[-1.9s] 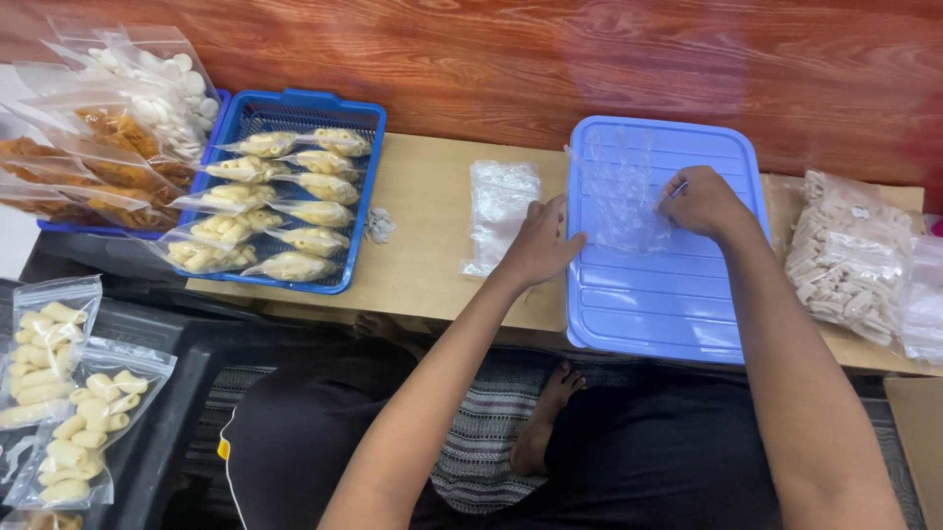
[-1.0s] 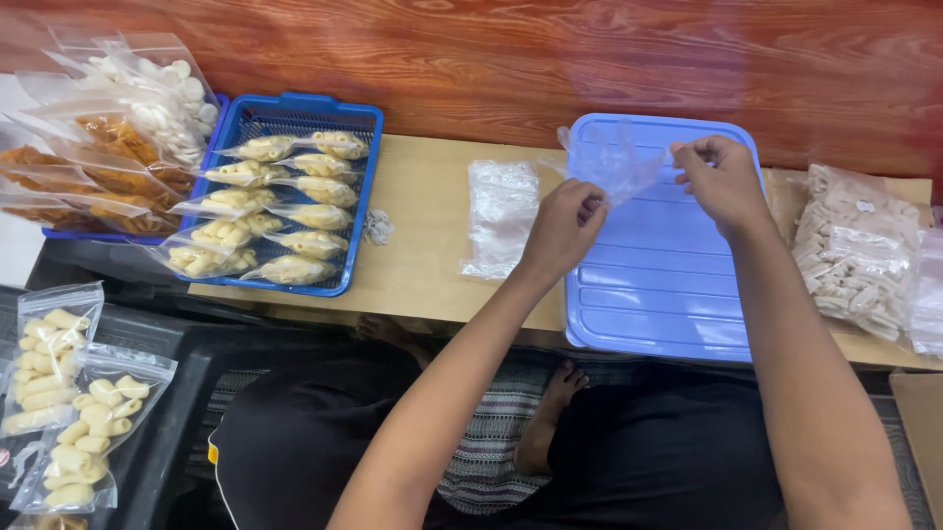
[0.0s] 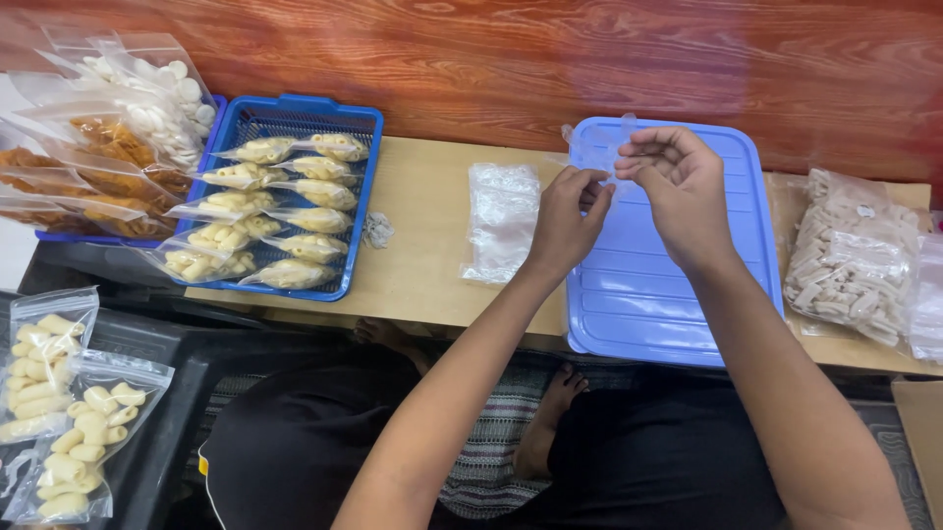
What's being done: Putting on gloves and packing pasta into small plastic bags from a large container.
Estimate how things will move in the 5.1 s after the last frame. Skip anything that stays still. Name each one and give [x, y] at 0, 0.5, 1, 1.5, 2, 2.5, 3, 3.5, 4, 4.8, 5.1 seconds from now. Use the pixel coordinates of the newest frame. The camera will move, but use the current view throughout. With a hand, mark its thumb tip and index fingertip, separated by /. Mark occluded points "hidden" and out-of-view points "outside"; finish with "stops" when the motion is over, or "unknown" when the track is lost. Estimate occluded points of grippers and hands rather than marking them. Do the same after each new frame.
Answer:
clear plastic glove: [607, 158] [599, 157] [609, 164] [617, 163] [623, 138] [609, 130] [607, 128] [606, 143] [612, 141] [616, 145] [627, 149]
left hand: [611, 186]/[609, 176] [603, 182]/[601, 184] [606, 199]/[599, 199] [599, 214]/[622, 200] [619, 197]/[632, 138] [608, 209]/[649, 142] [615, 220]/[670, 166] [619, 224]/[680, 176] [657, 203]/[655, 151] [677, 202]/[697, 179] [637, 223]/[651, 206]
right hand: [637, 169]/[630, 140] [626, 188]/[631, 156] [648, 184]/[657, 155] [670, 173]/[667, 152] [649, 176]/[627, 160] [638, 145]/[631, 127] [644, 145]/[627, 125] [679, 134]/[617, 116] [681, 126]/[610, 117] [673, 128]/[619, 108] [676, 124]/[630, 97]

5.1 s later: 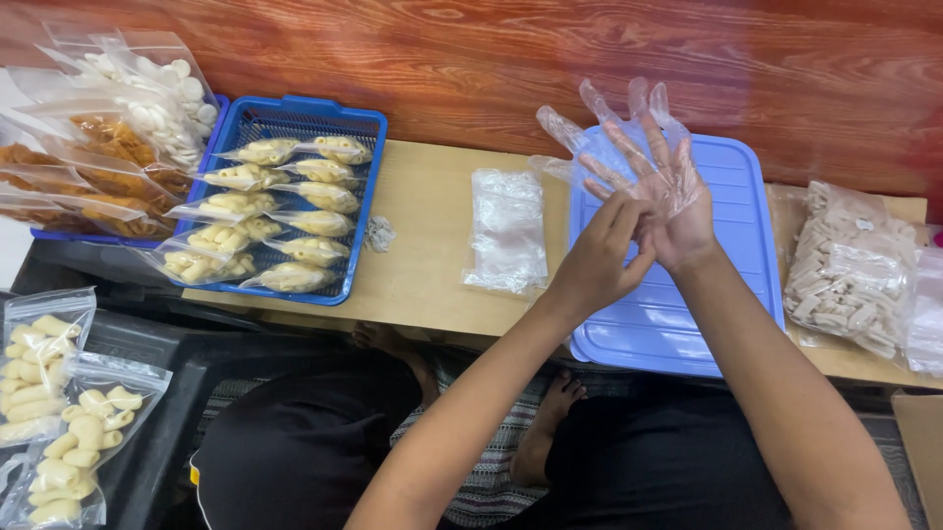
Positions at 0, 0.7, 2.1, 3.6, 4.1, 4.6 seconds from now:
clear plastic glove: [634, 162] [639, 155] [655, 164] [682, 177] [670, 150] [662, 165]
left hand: [643, 236]/[658, 219] [699, 227]/[691, 178] [650, 241]/[659, 239] [642, 244]/[657, 247] [670, 235]/[657, 215] [635, 246]/[663, 240]
right hand: [684, 139]/[637, 111] [690, 121]/[640, 92] [688, 125]/[674, 80] [749, 135]/[686, 89] [670, 118]/[661, 59] [657, 128]/[654, 83]

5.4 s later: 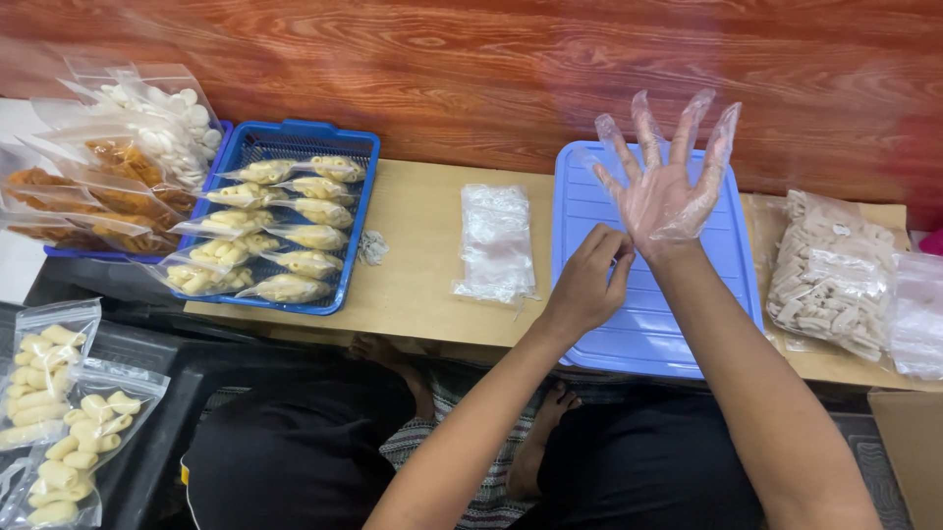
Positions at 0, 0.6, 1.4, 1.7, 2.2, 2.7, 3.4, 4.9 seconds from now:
clear plastic glove: [663, 185] [671, 184] [678, 184] [679, 191] [681, 191] [677, 182] [686, 193] [625, 177]
left hand: [627, 254]/[632, 259] [643, 268]/[641, 267] [641, 260]/[634, 275] [647, 270]/[641, 277] [645, 258]/[645, 282] [673, 254]/[657, 220] [662, 273]/[660, 253] [609, 273]/[588, 281]
right hand: [735, 128]/[691, 92] [749, 137]/[685, 81] [754, 129]/[673, 82] [741, 136]/[675, 89] [758, 150]/[723, 92] [679, 116]/[702, 85] [746, 130]/[694, 85] [651, 96]/[602, 70]

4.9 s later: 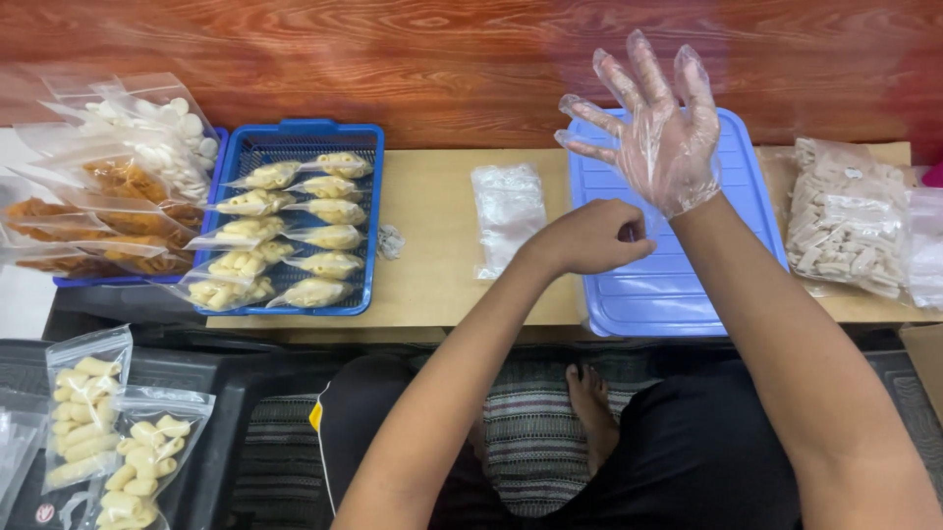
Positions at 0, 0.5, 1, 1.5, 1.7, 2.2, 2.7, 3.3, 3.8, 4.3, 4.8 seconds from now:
clear plastic glove: [663, 144] [667, 167] [680, 167] [687, 162] [691, 166] [682, 163] [678, 159] [677, 168] [650, 293] [643, 310] [647, 313]
left hand: [646, 243]/[624, 253] [577, 141]/[574, 165] [576, 182]/[576, 190] [655, 245]/[634, 263] [663, 253]/[638, 273] [695, 239]/[690, 232] [662, 208]/[665, 196] [702, 233]/[712, 235] [589, 346]/[572, 289] [623, 337]/[597, 274] [613, 329]/[583, 275]
right hand: [691, 59]/[630, 36] [706, 91]/[639, 59] [762, 100]/[696, 44] [762, 91]/[701, 45] [715, 95]/[653, 72] [693, 97]/[650, 72] [624, 134]/[659, 85] [652, 117]/[660, 92] [579, 333]/[587, 244] [601, 342]/[589, 268] [602, 323]/[587, 274]

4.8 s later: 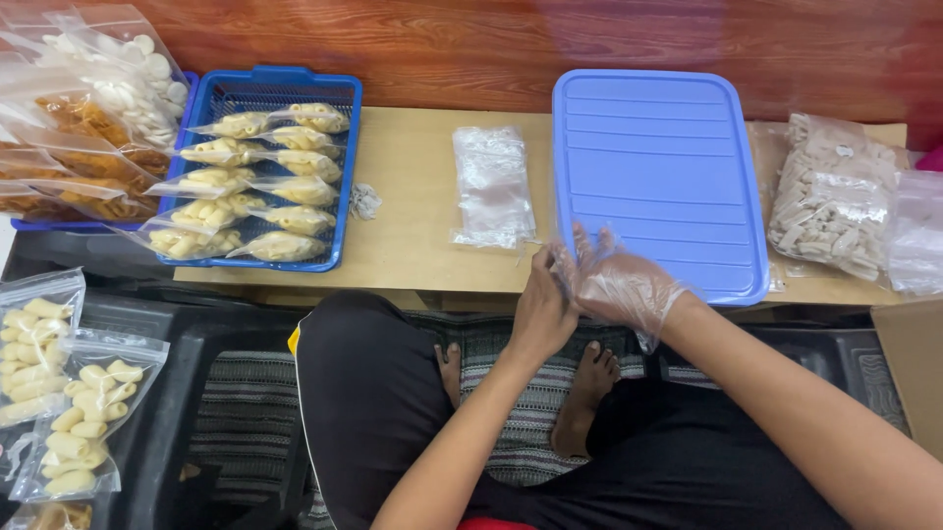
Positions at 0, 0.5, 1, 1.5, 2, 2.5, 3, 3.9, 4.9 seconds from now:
blue plastic lid: [657, 185] [658, 186] [659, 185] [654, 184] [684, 155] [728, 29] [681, 33] [646, 53] [653, 54]
clear container of pasta: hidden hidden hidden hidden [647, 243] [653, 199] [653, 204] [654, 210] [657, 211]
clear plastic glove: [619, 283] [640, 282] [626, 288] [653, 292] [738, 262] [931, 60] [843, 52] [774, 98] [781, 94]
left hand: [582, 297]/[554, 239] [579, 295]/[575, 283] [586, 270]/[562, 236] [597, 272]/[550, 205] [564, 268]/[549, 212] [562, 279]/[549, 225] [576, 277]/[554, 236] [565, 248]/[553, 213] [570, 232]/[561, 207]
right hand: [574, 292]/[561, 241] [586, 286]/[581, 244] [579, 289]/[577, 254] [652, 310]/[617, 234] [686, 260]/[679, 226] [847, 0]/outside outside [747, 54]/[753, 54] [757, 57]/[769, 45]

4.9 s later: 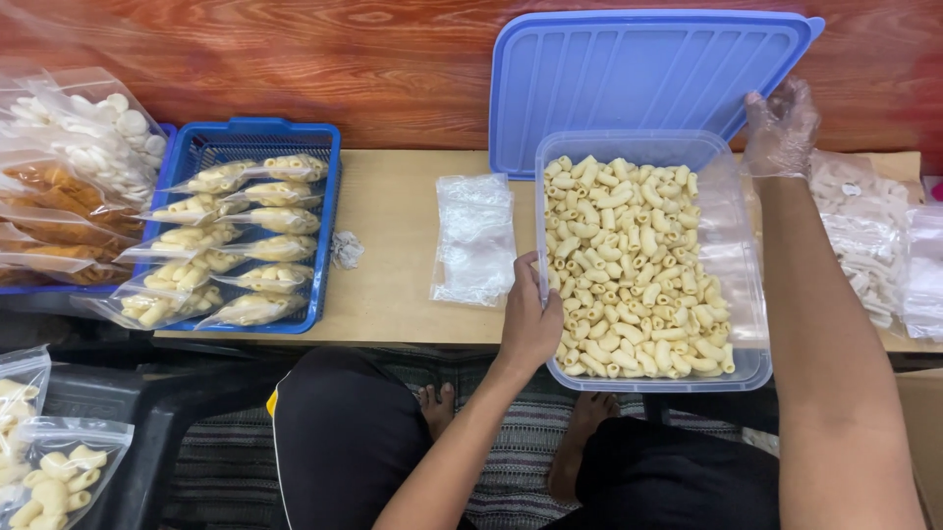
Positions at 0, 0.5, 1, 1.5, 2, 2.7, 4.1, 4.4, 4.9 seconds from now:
clear plastic glove: [781, 132] [785, 125] [572, 200] [576, 207] [590, 194] [655, 247] [658, 256] [665, 256] [681, 243]
small clear plastic bag: hidden hidden [475, 236] [476, 237] [496, 172] [578, 211] [590, 238] [593, 236] [573, 218]
left hand: [554, 288]/[545, 260] [478, 254]/[446, 228] [456, 269]/[426, 248] [441, 264]/[436, 249] [453, 213]/[449, 181] [589, 273]/[585, 161] [590, 284]/[616, 199] [598, 280]/[609, 205] [579, 256]/[580, 187]
right hand: [754, 94]/[767, 81] [772, 76]/[771, 67] [506, 200]/[495, 174] [520, 204]/[508, 181] [525, 181]/[526, 171] [596, 193]/[594, 202] [585, 254]/[586, 224] [587, 243]/[590, 213] [603, 231]/[624, 192]

